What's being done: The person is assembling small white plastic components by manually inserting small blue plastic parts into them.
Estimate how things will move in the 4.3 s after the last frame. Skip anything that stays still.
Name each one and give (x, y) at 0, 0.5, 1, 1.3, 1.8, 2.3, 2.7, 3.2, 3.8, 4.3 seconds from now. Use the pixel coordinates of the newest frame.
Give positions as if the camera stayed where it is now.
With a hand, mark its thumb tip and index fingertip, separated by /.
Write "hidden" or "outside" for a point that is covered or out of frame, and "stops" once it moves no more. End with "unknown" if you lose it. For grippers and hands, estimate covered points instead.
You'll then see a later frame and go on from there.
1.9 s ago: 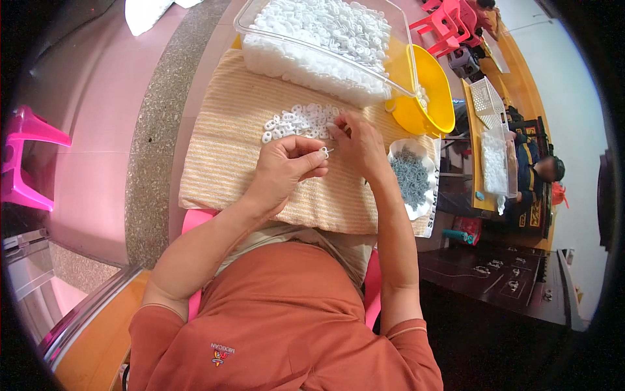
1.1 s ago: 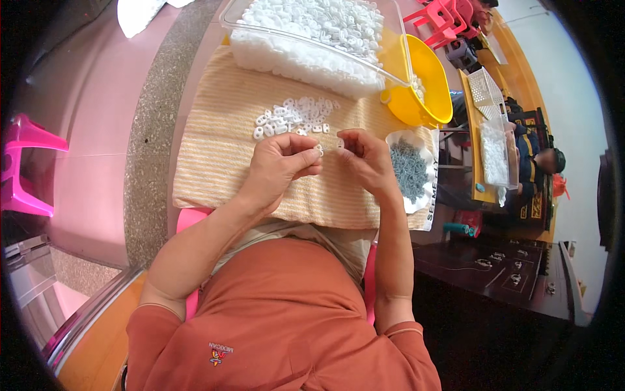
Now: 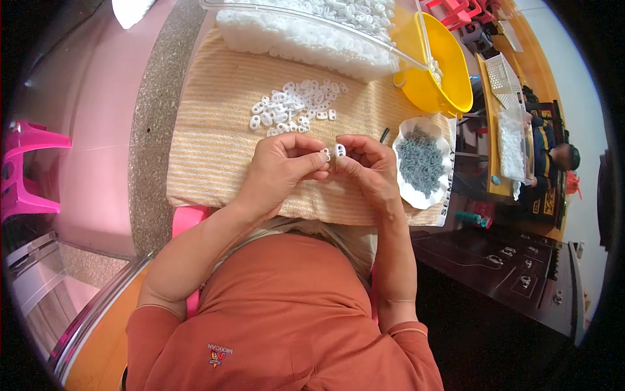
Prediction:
right hand: (340, 159)/(338, 141) (339, 160)/(338, 143) (338, 163)/(336, 143) (338, 164)/(336, 145) (337, 165)/(334, 145) (337, 166)/(335, 145) (337, 166)/(334, 146) (336, 168)/(333, 147) (336, 171)/(334, 151) (336, 173)/(334, 151)

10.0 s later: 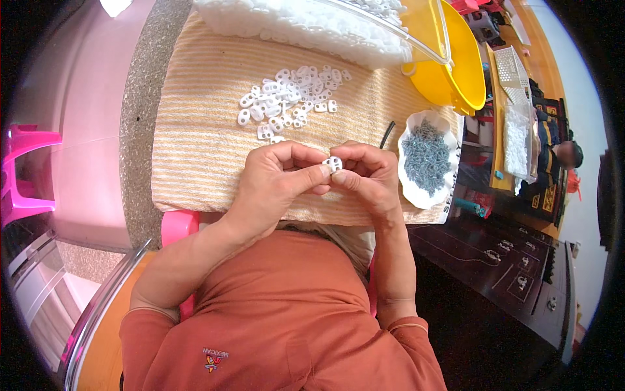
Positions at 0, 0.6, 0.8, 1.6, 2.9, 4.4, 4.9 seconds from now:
small white plastic component: (327, 165) (334, 167) (334, 169) (335, 172) (287, 104) (270, 91) (275, 91)
left hand: (325, 169)/(324, 161) (331, 169)/(330, 163) (330, 173)/(326, 169) (331, 176)/(328, 174) (284, 110)/(284, 113) (264, 93)/(262, 93) (270, 95)/(268, 95)
right hand: (337, 176)/(333, 153) (344, 179)/(339, 153) (345, 184)/(339, 158) (339, 189)/(338, 162) (374, 131)/(379, 118) (338, 158)/(330, 148) (341, 157)/(337, 150)

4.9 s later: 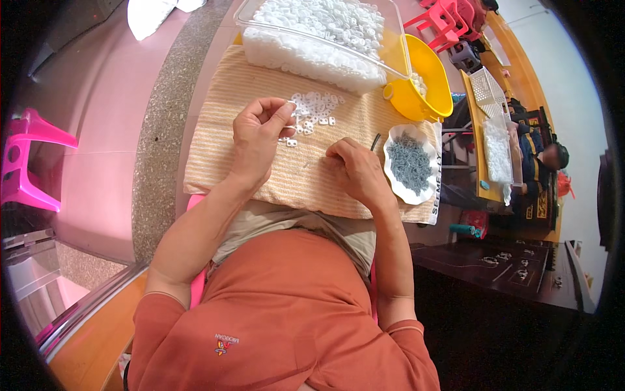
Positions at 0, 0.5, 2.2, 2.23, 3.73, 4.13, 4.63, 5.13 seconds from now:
small white plastic component: (292, 104) (296, 109) (309, 121) (309, 121) (328, 146) stops
left hand: (288, 105)/(287, 106) (293, 109)/(291, 110) (307, 124)/(307, 120) (307, 124)/(306, 120) (323, 145)/(323, 143) stops
right hand: (338, 160)/(335, 154) (339, 138)/(337, 132) (327, 156)/(324, 145) (328, 159)/(325, 148) (333, 151)/(331, 145) (338, 148)/(334, 145) (346, 143)/(341, 141) (343, 145)/(338, 141)

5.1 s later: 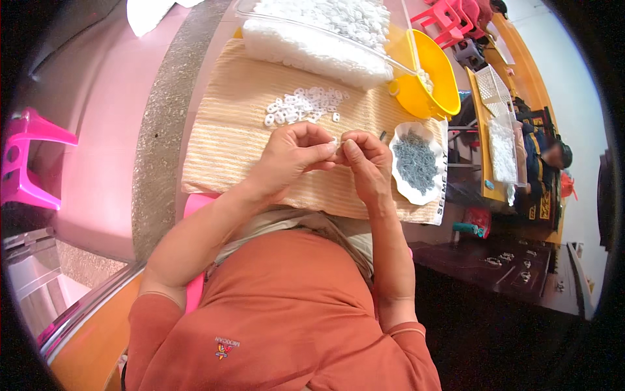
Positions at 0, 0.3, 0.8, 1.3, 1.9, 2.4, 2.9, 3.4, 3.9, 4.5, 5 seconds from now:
small blue plastic part: (340, 143) (341, 143) (344, 144) (340, 144) (337, 147) (336, 149) (336, 152) stops
right hand: (350, 144)/(344, 140) (347, 144)/(343, 142) (349, 146)/(345, 142) (347, 144)/(341, 141) (345, 147)/(339, 144) (343, 150)/(337, 150) (342, 152)/(339, 152) (340, 157)/(337, 156) (341, 157)/(337, 158) (342, 153)/(337, 159) (343, 152)/(336, 155)

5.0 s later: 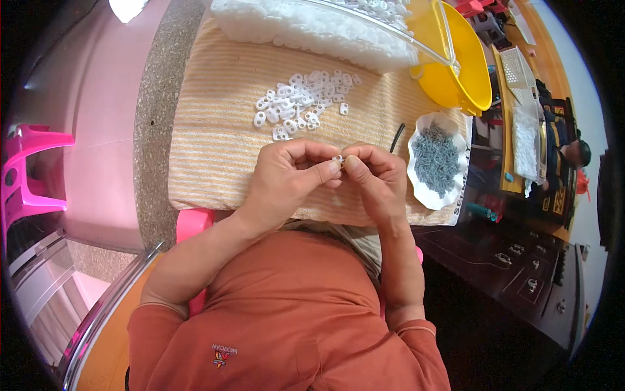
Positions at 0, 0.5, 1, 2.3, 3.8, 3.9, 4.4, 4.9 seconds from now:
small white plastic component: (337, 161) (338, 163) (339, 165) (300, 112) (268, 89) (267, 88) (279, 91) (289, 99)
right hand: (351, 159)/(343, 160) (352, 157)/(344, 161) (351, 163)/(347, 166) (351, 132)/(349, 127) (318, 114)/(319, 104) (317, 115)/(321, 106) (331, 114)/(330, 107) (347, 122)/(345, 110)

